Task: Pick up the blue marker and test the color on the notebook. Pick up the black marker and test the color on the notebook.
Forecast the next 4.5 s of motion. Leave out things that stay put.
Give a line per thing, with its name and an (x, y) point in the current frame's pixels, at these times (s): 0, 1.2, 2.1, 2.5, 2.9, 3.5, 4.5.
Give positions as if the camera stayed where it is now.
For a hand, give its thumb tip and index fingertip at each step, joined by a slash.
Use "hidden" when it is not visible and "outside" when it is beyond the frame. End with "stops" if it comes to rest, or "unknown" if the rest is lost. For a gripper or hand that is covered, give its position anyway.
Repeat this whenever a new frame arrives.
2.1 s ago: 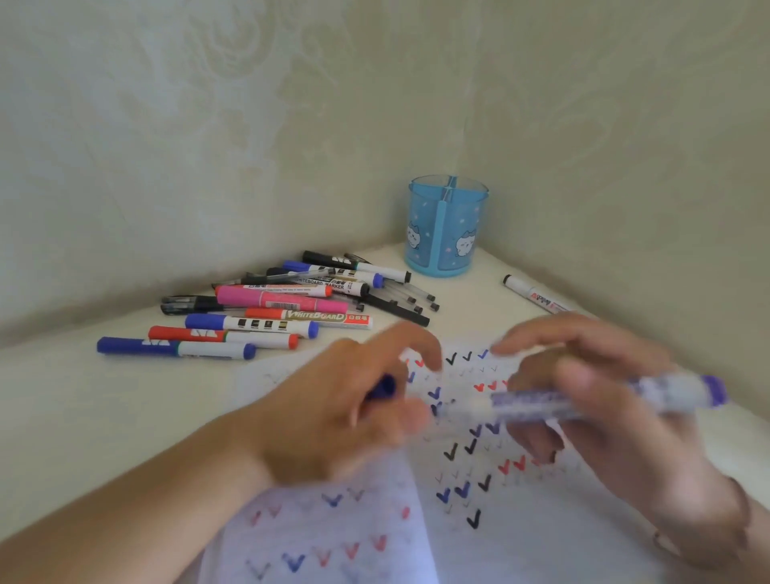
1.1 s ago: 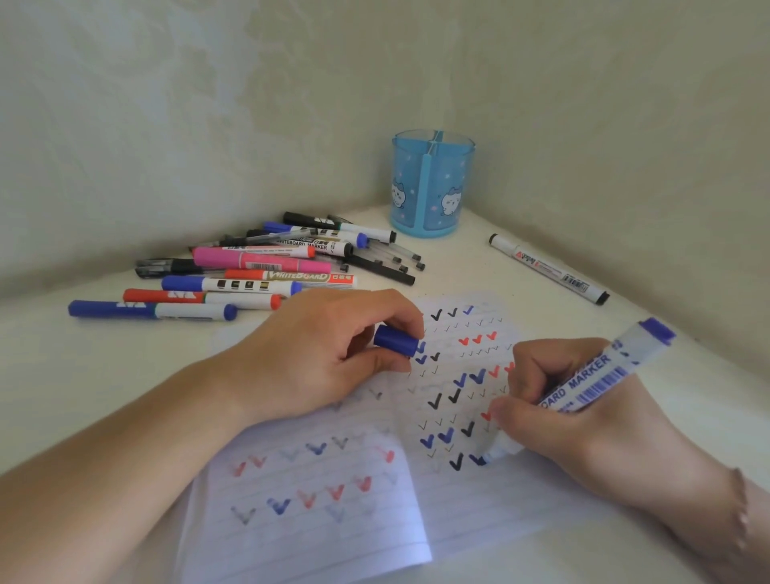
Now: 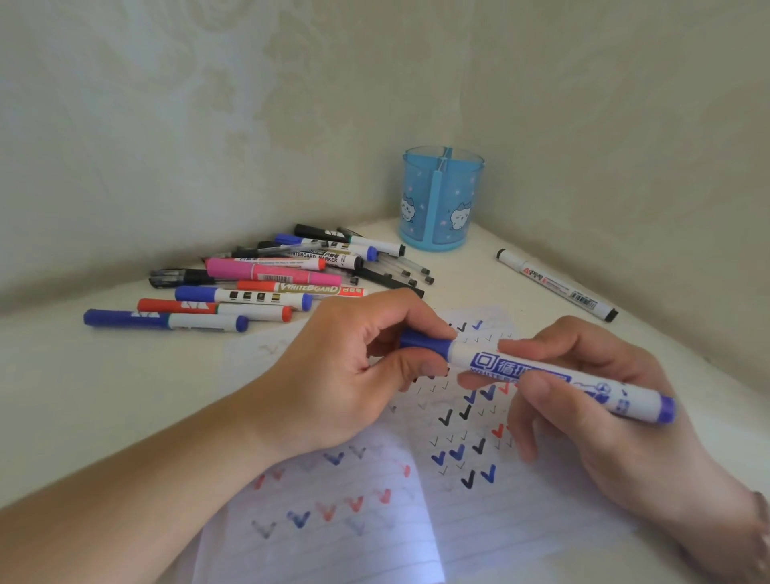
white marker with blue cap and blue print: (535, 377) (479, 368) (541, 271) (537, 263) hidden hidden (570, 285)
black and white marker with green band: (350, 240) (350, 240) (350, 240) (350, 240) (350, 240) (410, 245) (593, 324)
left hand: (449, 356)/(458, 342) (397, 283)/(363, 373) (387, 280)/(370, 322) (385, 290)/(351, 333) (405, 374)/(405, 355) (388, 262)/(359, 207) (421, 363)/(456, 331)
right hand: (541, 378)/(518, 375) (496, 371)/(467, 347) (548, 285)/(553, 291) (542, 272)/(572, 284) (397, 244)/(408, 220) (467, 245)/(476, 256) (596, 282)/(513, 294)

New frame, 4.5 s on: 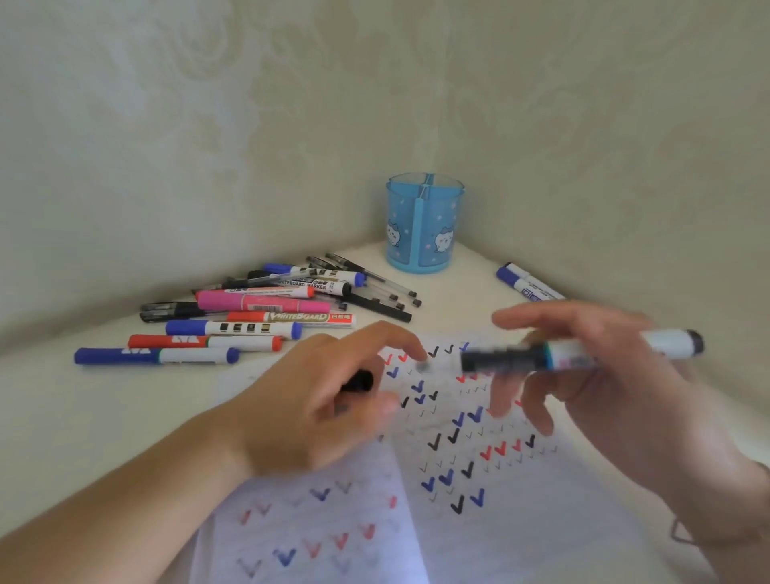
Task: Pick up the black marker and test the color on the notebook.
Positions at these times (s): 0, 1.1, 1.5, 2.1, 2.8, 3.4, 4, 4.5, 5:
black and white marker with green band: (556, 355) (597, 419) (555, 411) (521, 406) (504, 378) (491, 383) (396, 351) hidden hidden
left hand: (405, 391)/(438, 358) (424, 405)/(432, 371) (427, 406)/(435, 373) (435, 394)/(447, 369) (427, 370)/(430, 352) (421, 374)/(427, 354) (161, 328)/(186, 299) unknown
right hand: (557, 316)/(486, 324) (498, 423)/(561, 446) (569, 412)/(511, 387) (518, 425)/(497, 408) (535, 429)/(513, 376) (515, 383)/(490, 389) (486, 267)/(478, 285) unknown

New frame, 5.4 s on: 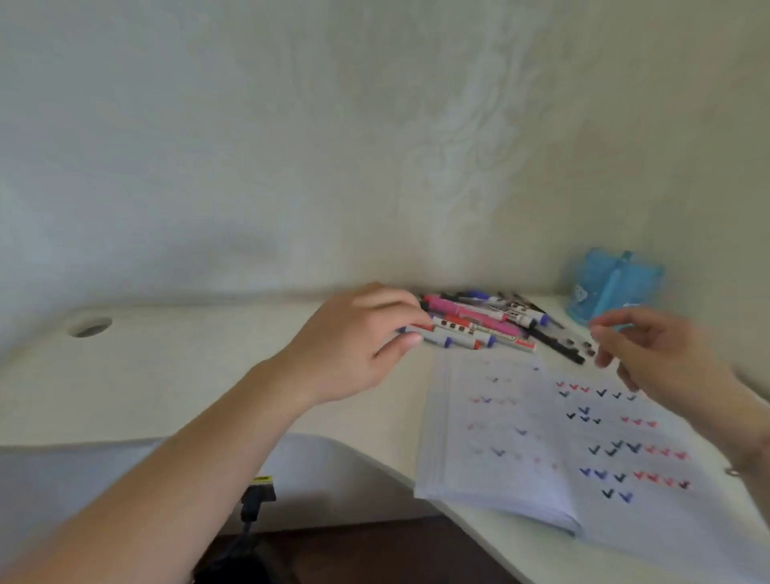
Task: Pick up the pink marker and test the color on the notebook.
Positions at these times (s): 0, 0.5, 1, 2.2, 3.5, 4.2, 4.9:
pink marker: (472, 315) (472, 316) (661, 358) (669, 414) (757, 476) (694, 430) (665, 405)
left hand: (414, 334)/(423, 325) (448, 302)/(457, 303) (634, 365)/(621, 357) (641, 432)/(627, 424) (588, 412)/(603, 396) (613, 419)/(615, 399) (622, 407)/(622, 396)
right hand: (590, 323)/(586, 329) (637, 368)/(631, 367) (665, 339)/(655, 355) (637, 383)/(686, 411) (685, 467)/(731, 493) (724, 437)/(686, 421) (701, 426)/(689, 410)

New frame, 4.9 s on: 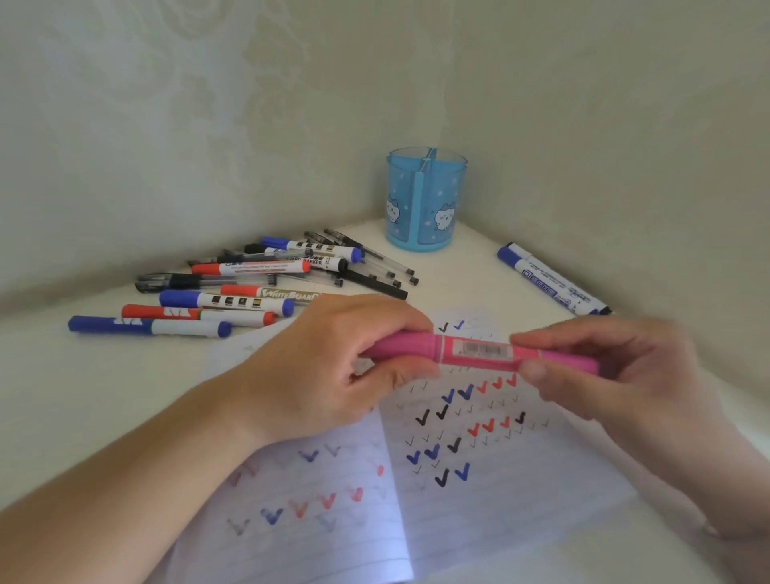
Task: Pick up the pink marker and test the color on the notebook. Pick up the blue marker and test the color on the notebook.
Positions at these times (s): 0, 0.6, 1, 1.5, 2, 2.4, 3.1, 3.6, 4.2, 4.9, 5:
pink marker: (484, 352) (356, 309) (373, 316) (381, 316) (526, 273) (510, 264) (547, 292) stops
blue-capped marker with gold label: (312, 248) (312, 248) (312, 248) (312, 248) (312, 248) (312, 248) (312, 226) (440, 293) (516, 366) (587, 411) (584, 411)
left hand: (441, 362)/(442, 342) (307, 221)/(385, 264) (329, 223)/(393, 279) (353, 227)/(380, 274) (282, 260)/(282, 257) (277, 247)/(282, 252) (282, 240)/(275, 232) (436, 327)/(424, 321) (462, 421)/(480, 385) (410, 340)/(451, 301) (415, 343)/(452, 299)
right hand: (528, 375)/(513, 346) (401, 359)/(404, 340) (404, 371)/(405, 355) (389, 354)/(388, 341) (531, 284)/(544, 272) (500, 280)/(515, 255) (360, 220)/(371, 239) (464, 295)/(460, 309) (470, 347)/(483, 360) (500, 417)/(547, 444) (498, 419)/(545, 437)

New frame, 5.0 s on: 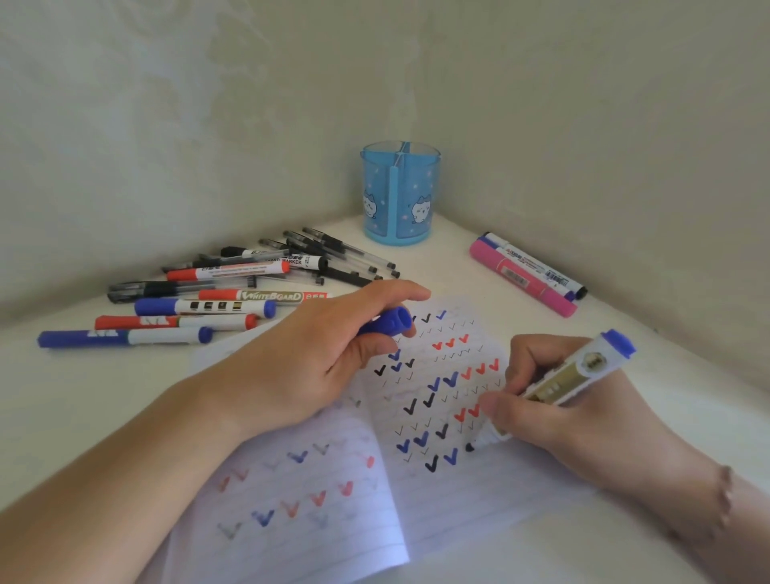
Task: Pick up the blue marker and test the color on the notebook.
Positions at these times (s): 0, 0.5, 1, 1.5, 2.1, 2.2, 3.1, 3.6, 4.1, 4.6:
blue-capped marker with gold label: (557, 384) (574, 366) (536, 352) (504, 347) (500, 357) (503, 361) (342, 303) hidden hidden hidden
left hand: (397, 333)/(431, 288) (409, 364)/(418, 320) (420, 352)/(427, 325) (430, 342)/(439, 323) (431, 339)/(420, 351) (439, 343)/(428, 356) (35, 297)/(61, 289) unknown
right hand: (481, 401)/(526, 415) (485, 380)/(532, 396) (556, 366)/(516, 343) (533, 375)/(486, 330) (496, 375)/(460, 340) (498, 370)/(459, 340) (504, 186)/(431, 226) unknown

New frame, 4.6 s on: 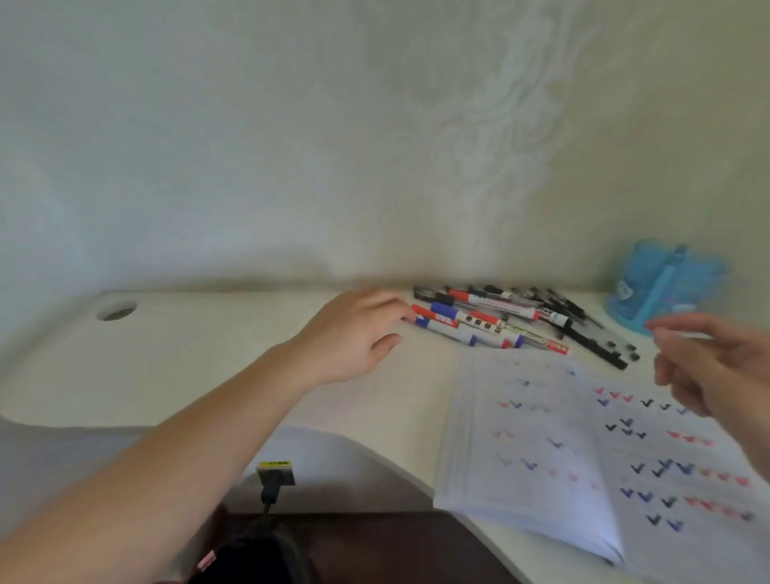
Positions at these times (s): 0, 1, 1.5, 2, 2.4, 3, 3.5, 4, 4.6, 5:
blue and white marker with green band: (439, 328) (735, 382) (737, 405) outside outside outside outside outside (767, 412) (609, 344)
left hand: (398, 335)/(410, 316) (698, 375)/(683, 376) (696, 412)/(700, 409) (637, 413)/(696, 390) (645, 422)/(690, 392) (660, 434)/(672, 410) (674, 427)/(688, 403) (684, 430)/(716, 397) (654, 372)/(658, 343) (397, 300)/(396, 294)
right hand: (663, 326)/(643, 323) (725, 350)/(740, 372) (730, 373)/(750, 395) (744, 490)/outside (734, 488)/outside outside outside outside/(762, 460) outside (684, 298)/(667, 311)

